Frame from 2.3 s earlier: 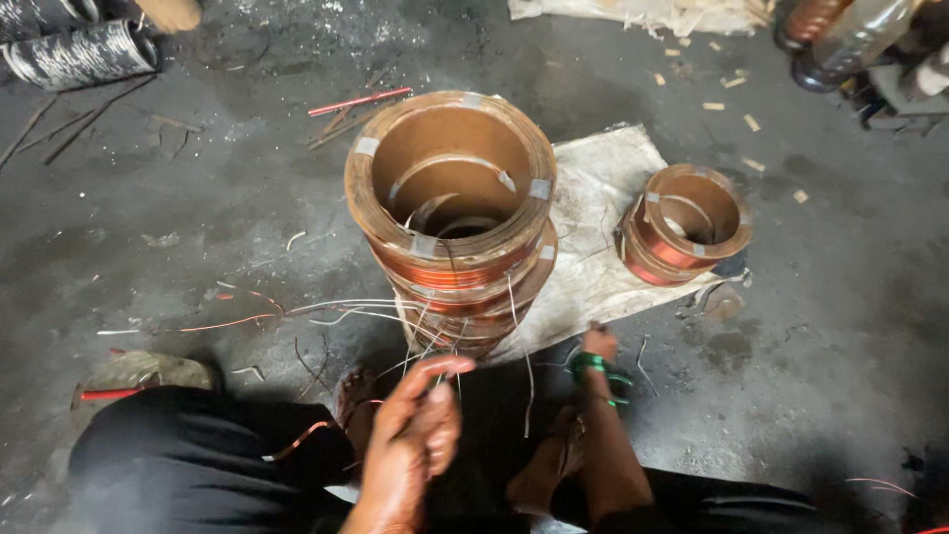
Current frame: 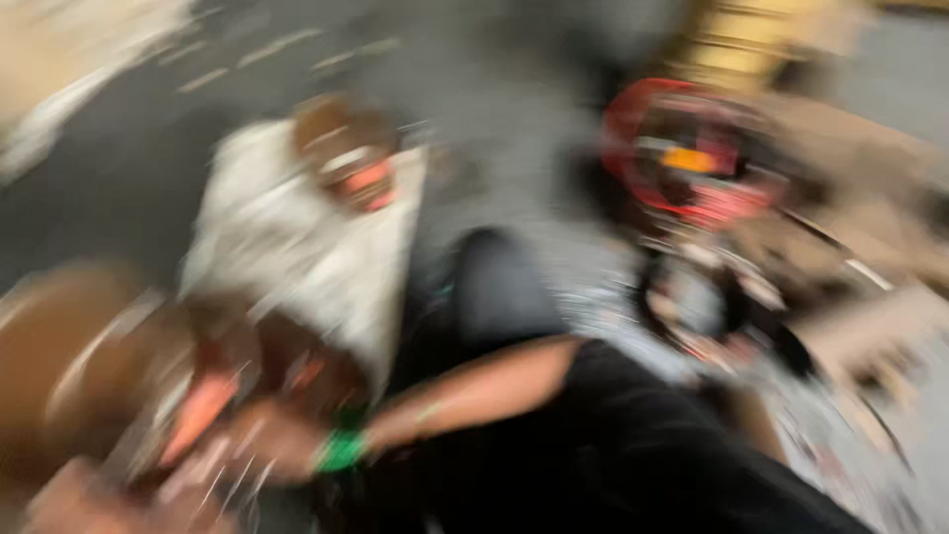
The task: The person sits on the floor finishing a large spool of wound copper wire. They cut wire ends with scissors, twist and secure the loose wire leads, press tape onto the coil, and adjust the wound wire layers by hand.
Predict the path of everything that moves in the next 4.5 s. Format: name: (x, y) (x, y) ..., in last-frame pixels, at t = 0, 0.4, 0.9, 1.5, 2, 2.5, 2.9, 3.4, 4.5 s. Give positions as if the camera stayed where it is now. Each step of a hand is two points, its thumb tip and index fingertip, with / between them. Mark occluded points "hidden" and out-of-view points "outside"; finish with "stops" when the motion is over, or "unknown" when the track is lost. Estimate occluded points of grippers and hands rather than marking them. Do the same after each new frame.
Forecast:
metal knife blade: hidden (221, 400) (165, 466) (216, 449) (199, 423) (277, 492) (311, 493) (187, 425) (149, 464)
left hand: (179, 475)/(43, 508) (313, 471)/(289, 445) (305, 513)/(282, 479) (309, 514)/(278, 485) (307, 510)/(287, 484) (311, 506)/(322, 484) (317, 504)/(321, 482) (337, 512)/(295, 502) outside
right hand: (209, 438)/(177, 418) (252, 395)/(230, 385) (215, 447)/(190, 427) (254, 402)/(239, 405) (259, 400)/(246, 406) (291, 436)/(275, 440) (312, 425)/(294, 427) (258, 384)/(241, 388) (202, 428)/(187, 427)

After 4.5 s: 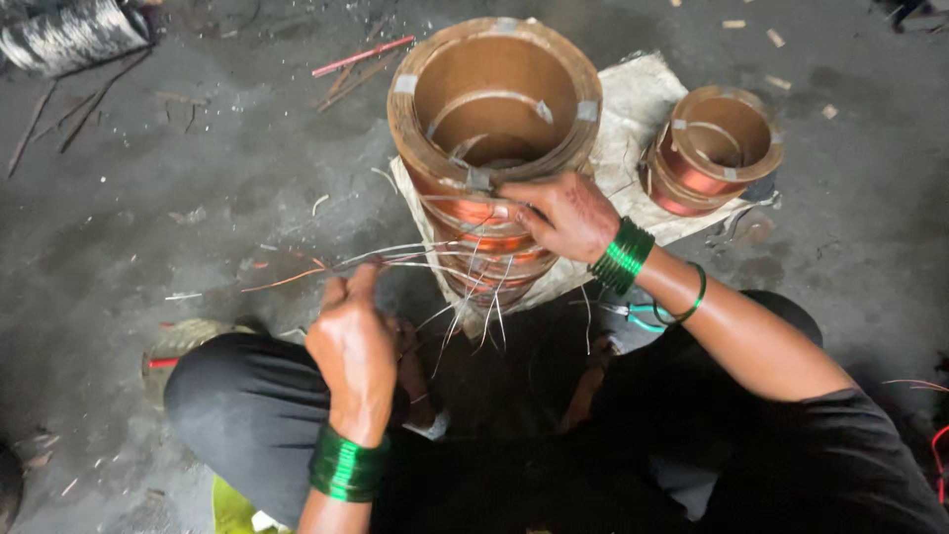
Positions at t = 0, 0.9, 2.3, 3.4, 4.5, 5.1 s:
metal knife blade: (474, 199) (495, 262) (515, 232) (470, 234) (489, 246) (502, 251)
left hand: (385, 323)/(394, 274) (487, 362)/(504, 352) (497, 354)/(510, 354) (482, 375)/(498, 359) (495, 360)/(509, 362) (498, 362)/(514, 362)
right hand: (517, 218)/(510, 206) (558, 255)/(541, 235) (548, 275)/(535, 264) (518, 264)/(493, 244) (539, 268)/(521, 249) (551, 273)/(535, 263)

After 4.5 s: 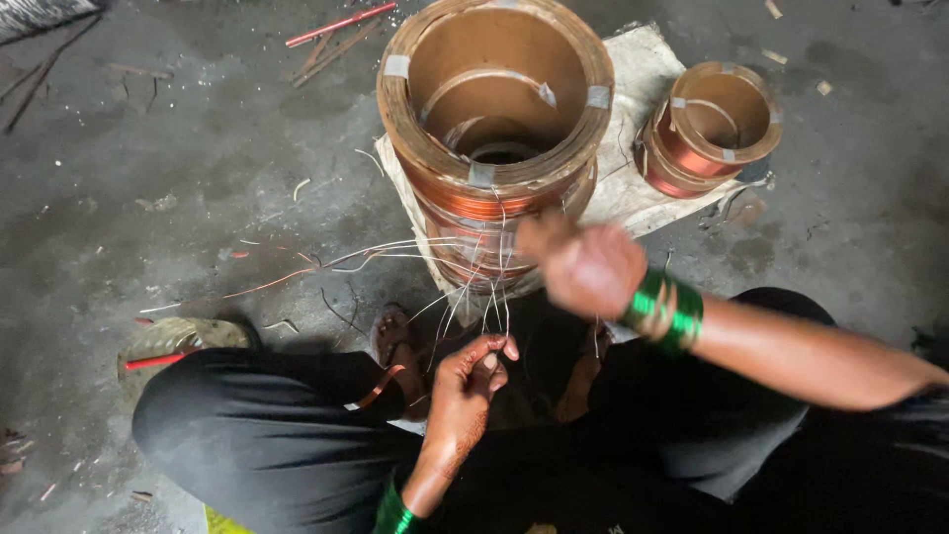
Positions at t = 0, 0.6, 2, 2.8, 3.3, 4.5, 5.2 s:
metal knife blade: (489, 237) (502, 242) (488, 316) (478, 159) (462, 319) (482, 243) (491, 236)
left hand: (496, 355)/(512, 357) (500, 357)/(517, 358) (492, 376)/(504, 357) (442, 346)/(452, 344) (481, 362)/(498, 363) (472, 364)/(494, 350) (470, 374)/(495, 337)
right hand: (542, 260)/(523, 240) (554, 264)/(537, 254) (558, 305)/(551, 302) (522, 195)/(496, 179) (521, 286)/(499, 273) (538, 250)/(531, 239) (545, 240)/(542, 238)

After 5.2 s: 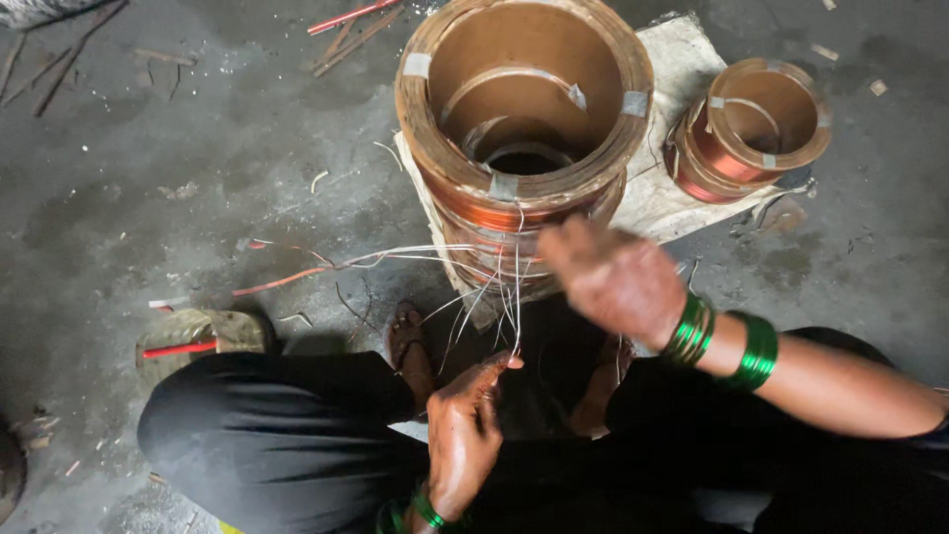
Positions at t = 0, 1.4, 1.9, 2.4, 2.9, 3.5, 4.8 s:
metal knife blade: (512, 249) (492, 205) (486, 196) (488, 250) (489, 250) (498, 299) (502, 276)
left hand: (484, 392)/(511, 356) (440, 369)/(454, 370) (386, 321)/(417, 288) (500, 358)/(503, 376) (503, 360)/(505, 376) (502, 366)/(513, 365) (491, 366)/(512, 366)
right hand: (568, 256)/(566, 254) (546, 244)/(518, 213) (528, 225)/(503, 196) (535, 246)/(541, 223) (558, 260)/(538, 238) (567, 290)/(554, 270) (562, 284)/(544, 268)

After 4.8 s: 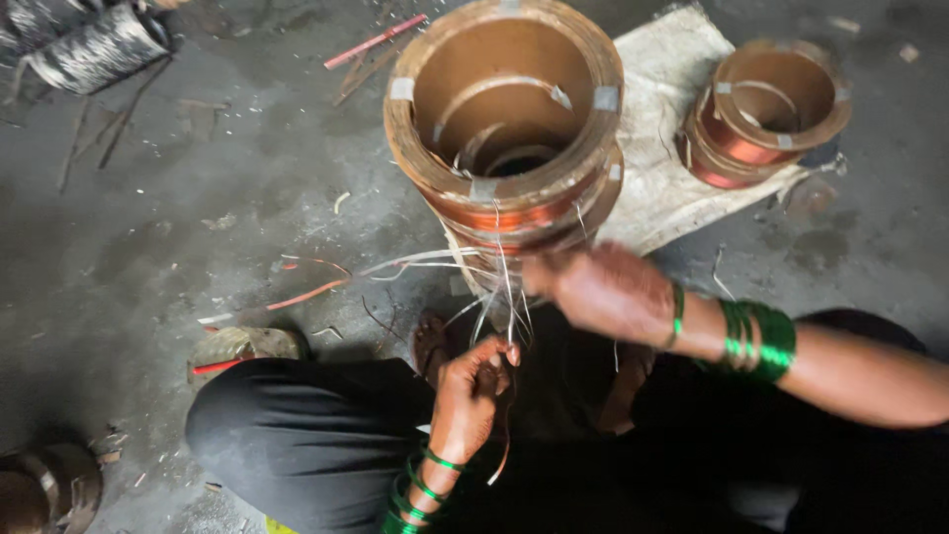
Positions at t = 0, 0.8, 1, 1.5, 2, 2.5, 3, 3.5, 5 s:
tall stack of copper wire coils: (504, 136) (504, 136) (504, 136) (504, 136) (504, 136) (504, 136) (504, 143) (496, 146) (488, 169)
metal knife blade: (497, 274) (563, 164) (532, 150) (528, 175) (696, 185) (640, 267) hidden hidden hidden
left hand: (494, 362)/(514, 361) (439, 293)/(430, 287) (461, 215)/(461, 140) (459, 219)/(459, 157) (483, 221)/(484, 177) (483, 228)/(488, 168) (414, 148)/(449, 143) (439, 153)/(467, 151) (449, 144)/(470, 140)
right hand: (555, 278)/(537, 265) (565, 217)/(557, 177) (550, 197)/(543, 127) (550, 211)/(539, 152) (691, 201)/(680, 210) (634, 285)/(636, 293) (664, 124)/(631, 120) (641, 125)/(611, 119) (614, 165)/(584, 157)

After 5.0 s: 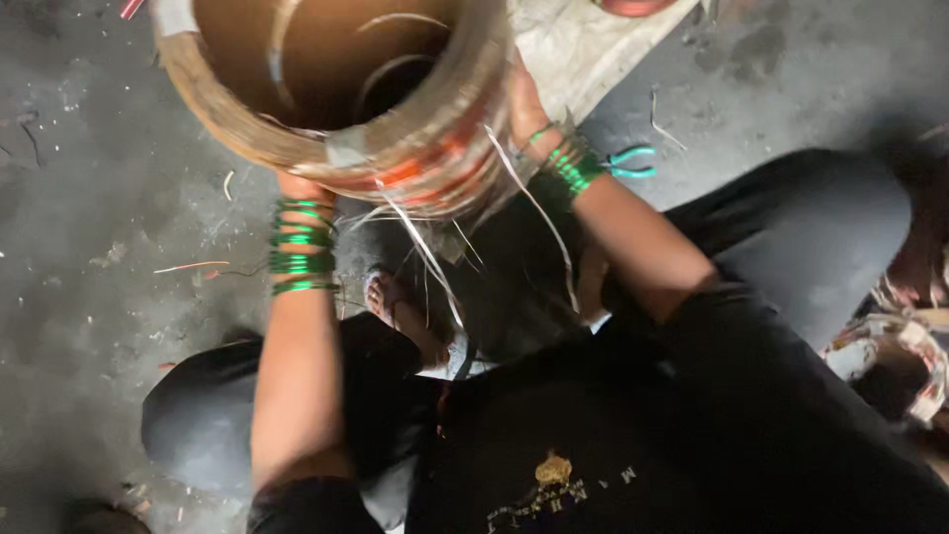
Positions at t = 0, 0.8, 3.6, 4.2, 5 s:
tall stack of copper wire coils: (348, 89) (413, 77) (312, 140) (323, 12) (290, 133)
left hand: (277, 75)/(309, 55) (339, 107)/(266, 137) (350, 238)/(297, 261) (434, 100)/(386, 134) outside
right hand: (505, 24)/(468, 24) (575, 43)/(518, 7) outside outside unknown

